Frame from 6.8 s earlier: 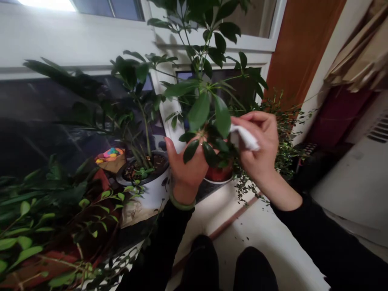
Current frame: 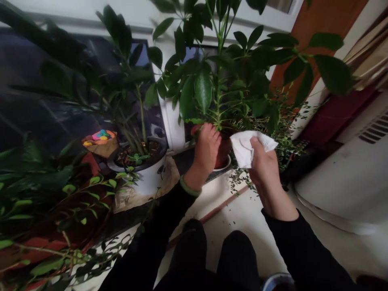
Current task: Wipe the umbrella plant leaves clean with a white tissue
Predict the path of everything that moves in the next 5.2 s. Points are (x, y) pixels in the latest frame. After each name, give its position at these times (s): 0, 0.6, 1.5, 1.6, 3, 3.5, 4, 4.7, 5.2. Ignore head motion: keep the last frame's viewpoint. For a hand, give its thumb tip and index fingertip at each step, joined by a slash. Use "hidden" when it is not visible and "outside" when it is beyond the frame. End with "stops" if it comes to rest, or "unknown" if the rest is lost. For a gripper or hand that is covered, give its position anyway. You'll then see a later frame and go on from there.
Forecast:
white tissue: (249, 148) (224, 134) (227, 134) (223, 141) (243, 163) (243, 163) (244, 164) (240, 152) (206, 145)
left hand: (205, 123)/(213, 121) (200, 120)/(219, 118) (198, 122)/(219, 120) (197, 121)/(220, 121) (183, 142)/(190, 140) (196, 130)/(201, 137) (186, 128)/(193, 128) (178, 130)/(192, 130) (180, 135)/(200, 128)
right hand: (251, 134)/(245, 136) (224, 131)/(217, 126) (224, 133)/(218, 128) (222, 138)/(215, 134) (236, 156)/(237, 153) (237, 157)/(237, 155) (238, 158)/(238, 154) (232, 145)/(233, 144) (209, 151)/(198, 134)

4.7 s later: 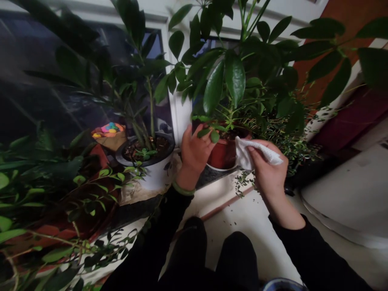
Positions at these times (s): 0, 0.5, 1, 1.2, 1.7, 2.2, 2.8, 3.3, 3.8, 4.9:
white tissue: (253, 153) (216, 143) (218, 163) (221, 168) (219, 152) (227, 162) (210, 162) (209, 149) (224, 167) (209, 147)
left hand: (187, 126)/(203, 127) (189, 132)/(211, 125) (187, 133)/(211, 126) (186, 132)/(211, 124) (188, 132)/(211, 127) (186, 131)/(215, 121) (185, 133)/(212, 122) (187, 131)/(212, 123) (180, 133)/(199, 120) (181, 134)/(209, 123)
right hand: (245, 145)/(246, 143) (218, 150)/(208, 131) (222, 175)/(213, 150) (222, 178)/(214, 156) (224, 158)/(215, 139) (230, 161)/(222, 146) (212, 166)/(202, 149) (212, 154)/(205, 136) (223, 161)/(217, 153) (213, 150)/(200, 132)

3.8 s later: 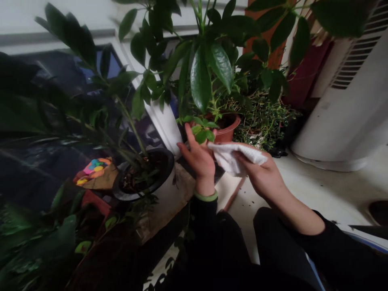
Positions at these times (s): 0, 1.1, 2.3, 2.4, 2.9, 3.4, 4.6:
white tissue: (235, 158) (212, 144) (213, 137) (215, 137) (216, 138) (218, 131) (224, 132)
left hand: (175, 141)/(187, 122) (175, 142)/(199, 121) (177, 140)/(200, 122) (177, 139)/(201, 121) (178, 139)/(202, 123) (176, 139)/(202, 124) (177, 137)/(208, 128)
right hand: (231, 153)/(222, 147) (216, 146)/(197, 133) (218, 144)/(201, 131) (220, 141)/(203, 128) (221, 142)/(203, 130) (219, 134)/(205, 127) (230, 138)/(213, 127)

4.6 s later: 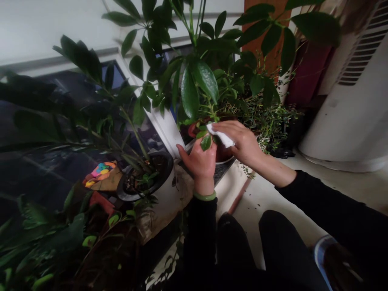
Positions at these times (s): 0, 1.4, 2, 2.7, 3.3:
white tissue: (221, 135) (233, 132) (235, 135) (220, 139) (232, 129)
left hand: (176, 142)/(205, 132) (176, 142)/(202, 134) (176, 141)/(207, 129) (178, 141)/(205, 131) (170, 142)/(192, 124)
right hand: (227, 141)/(209, 130) (235, 132)/(219, 125) (239, 138)/(223, 128) (224, 139)/(208, 132) (239, 135)/(226, 120)

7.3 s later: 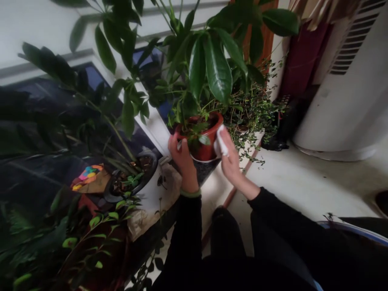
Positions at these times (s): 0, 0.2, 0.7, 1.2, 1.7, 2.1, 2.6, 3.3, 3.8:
white tissue: (221, 141) (217, 141) (220, 135) (220, 132) (220, 128) (215, 147) (211, 147) (199, 144) (204, 146)
umbrella plant in red pot: (193, 78) (194, 78) (201, 74) (202, 74) (201, 76) (200, 76) (204, 77) (194, 85) (191, 88)
right hand: (223, 152)/(221, 131) (215, 142)/(217, 123) (216, 138)/(219, 121) (215, 135)/(215, 123) (215, 127)/(211, 119) (207, 157)/(214, 142) (208, 154)/(210, 138) (199, 158)/(197, 141) (203, 157)/(195, 148)

